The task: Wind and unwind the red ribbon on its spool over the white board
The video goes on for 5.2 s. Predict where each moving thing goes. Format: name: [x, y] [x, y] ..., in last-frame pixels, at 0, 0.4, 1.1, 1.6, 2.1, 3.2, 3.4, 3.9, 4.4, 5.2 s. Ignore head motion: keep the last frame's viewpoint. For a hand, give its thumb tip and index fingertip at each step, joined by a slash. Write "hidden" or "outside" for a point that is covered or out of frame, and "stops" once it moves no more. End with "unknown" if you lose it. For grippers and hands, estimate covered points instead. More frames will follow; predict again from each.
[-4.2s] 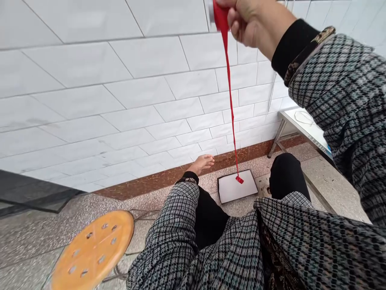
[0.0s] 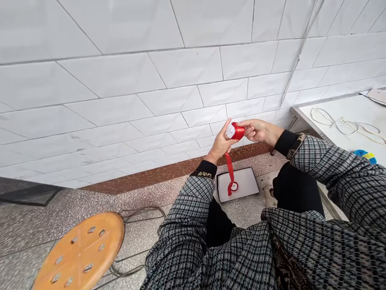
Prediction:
white-capped cylinder wrapped in red ribbon: [235, 131] [235, 133] [242, 135] [243, 144] [245, 136] [244, 141] [248, 137] [244, 143] [244, 141] [245, 145]
left hand: [241, 141]/[231, 121] [240, 139]/[235, 130] [244, 142]/[241, 148] [249, 154]/[243, 136] [246, 142]/[242, 144] [248, 144]/[244, 145] [249, 145]/[246, 150] [250, 151]/[243, 140] [248, 145]/[244, 145] [251, 154]/[245, 143]
right hand: [237, 125]/[238, 124] [236, 129]/[237, 130] [243, 130]/[245, 130] [244, 139]/[246, 139] [245, 134]/[248, 135] [242, 137]/[247, 141] [247, 133]/[251, 135] [244, 138]/[247, 138] stops

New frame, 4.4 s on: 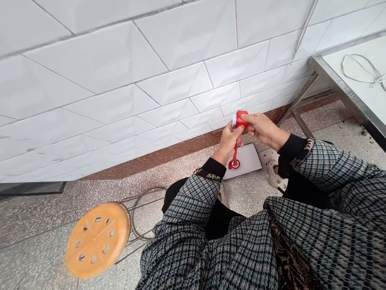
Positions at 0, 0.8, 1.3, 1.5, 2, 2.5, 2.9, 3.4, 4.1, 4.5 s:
white-capped cylinder wrapped in red ribbon: [240, 119] [241, 125] [241, 117] [246, 113] [243, 121] [242, 119] [243, 122] [238, 120] stops
left hand: [246, 124]/[241, 123] [250, 137]/[242, 120] [245, 124]/[242, 130] [247, 125]/[244, 132] [249, 131]/[240, 116] [248, 126]/[242, 121] [249, 131]/[239, 113] [245, 125]/[238, 118] [245, 131]/[233, 108] [243, 131]/[230, 109]
right hand: [239, 115]/[244, 120] [240, 117]/[242, 117] [237, 110]/[247, 118] [246, 104]/[251, 108] [244, 114]/[245, 114] [239, 115]/[243, 120] [243, 117]/[243, 116] [235, 119]/[241, 122] [238, 113]/[242, 114] [234, 111]/[239, 112]

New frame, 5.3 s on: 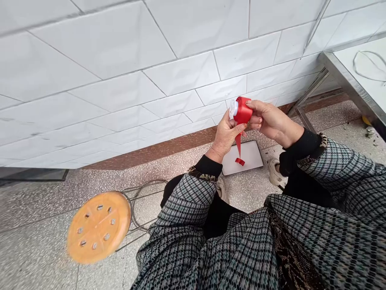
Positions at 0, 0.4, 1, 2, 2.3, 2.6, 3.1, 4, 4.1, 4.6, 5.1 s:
white-capped cylinder wrapped in red ribbon: [241, 110] [242, 117] [241, 118] [241, 118] [239, 114] [241, 117] [238, 118] [243, 116] [243, 118] [243, 120] [240, 116]
small red ribbon spool: [240, 162] [239, 160] [239, 160] [243, 153] [239, 157] [237, 163] [242, 155] [236, 159] [237, 158] [242, 156] [235, 161]
left hand: [249, 123]/[241, 107] [248, 129]/[238, 104] [247, 130]/[238, 108] [248, 128]/[238, 110] [246, 122]/[238, 113] [247, 128]/[237, 105] [246, 126]/[238, 113] [245, 127]/[236, 105] [246, 128]/[237, 106] [247, 134]/[242, 109] [246, 125]/[239, 111]
right hand: [240, 102]/[248, 108] [242, 109]/[244, 110] [238, 111]/[243, 114] [241, 111]/[244, 111] [236, 110]/[243, 114] [239, 110]/[241, 110] [236, 114]/[241, 117] [244, 110]/[247, 109] [243, 111]/[246, 110] [241, 113]/[244, 113] [236, 111]/[245, 119]

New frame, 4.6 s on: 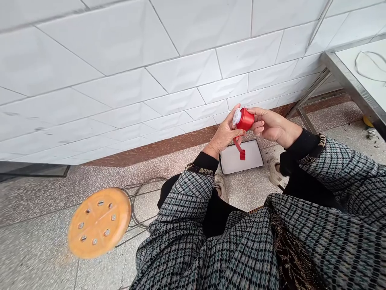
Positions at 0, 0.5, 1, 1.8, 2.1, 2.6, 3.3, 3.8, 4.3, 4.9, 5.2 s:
white-capped cylinder wrapped in red ribbon: [244, 118] [241, 114] [242, 119] [241, 120] [243, 119] [251, 141] [247, 155] [234, 117] [234, 116] [238, 119] [239, 116]
small red ribbon spool: [242, 155] [235, 159] [242, 149] [237, 162] [246, 161] [241, 198] [261, 203] [226, 159] [238, 144] [236, 145] [240, 147]
left hand: [248, 132]/[243, 108] [246, 123]/[240, 110] [247, 132]/[238, 105] [248, 132]/[238, 110] [249, 129]/[242, 117] [263, 159]/[249, 136] [261, 172]/[244, 139] [241, 125]/[233, 119] [238, 122]/[233, 119] [242, 125]/[236, 115] [242, 121]/[237, 116]
right hand: [242, 111]/[245, 112] [236, 109]/[246, 117] [242, 111]/[246, 112] [238, 111]/[243, 114] [241, 113]/[250, 120] [251, 129]/[254, 134] [247, 144]/[253, 147] [233, 114]/[239, 122] [236, 111]/[238, 110] [237, 111]/[241, 115] [239, 112]/[241, 113]

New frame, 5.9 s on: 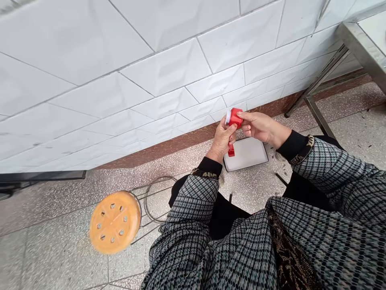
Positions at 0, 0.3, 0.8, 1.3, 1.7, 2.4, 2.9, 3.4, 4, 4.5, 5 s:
white-capped cylinder wrapped in red ribbon: [235, 118] [239, 118] [235, 119] [238, 114] [240, 115] [239, 125] [237, 118] [237, 123] [237, 118] [238, 124] [237, 125]
small red ribbon spool: [231, 151] [245, 153] [229, 150] [241, 146] [234, 154] [228, 151] [233, 147] [236, 148] [237, 141] stops
left hand: [239, 123]/[235, 118] [244, 125]/[238, 117] [242, 124]/[233, 114] [239, 120]/[233, 119] [243, 124]/[237, 133] [246, 139]/[238, 116] [242, 125]/[237, 121] [245, 136]/[237, 115] [242, 127]/[237, 118] [244, 138]/[236, 112] [244, 141]/[235, 113]
right hand: [233, 114]/[237, 117] [237, 113]/[240, 114] [233, 112]/[238, 116] [236, 108]/[242, 115] [241, 109]/[243, 113] [237, 118]/[241, 119] [236, 111]/[241, 113] [236, 116]/[239, 117] [237, 111]/[240, 111] [237, 118]/[240, 117] [237, 119]/[238, 119]

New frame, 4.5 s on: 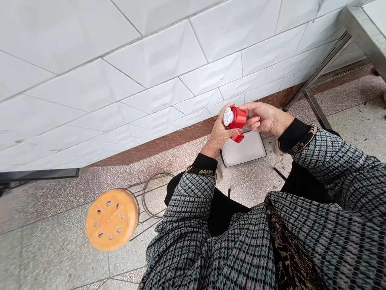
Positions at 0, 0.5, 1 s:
left hand: [242, 132]/[233, 105] [242, 135]/[233, 106] [238, 123]/[227, 106]

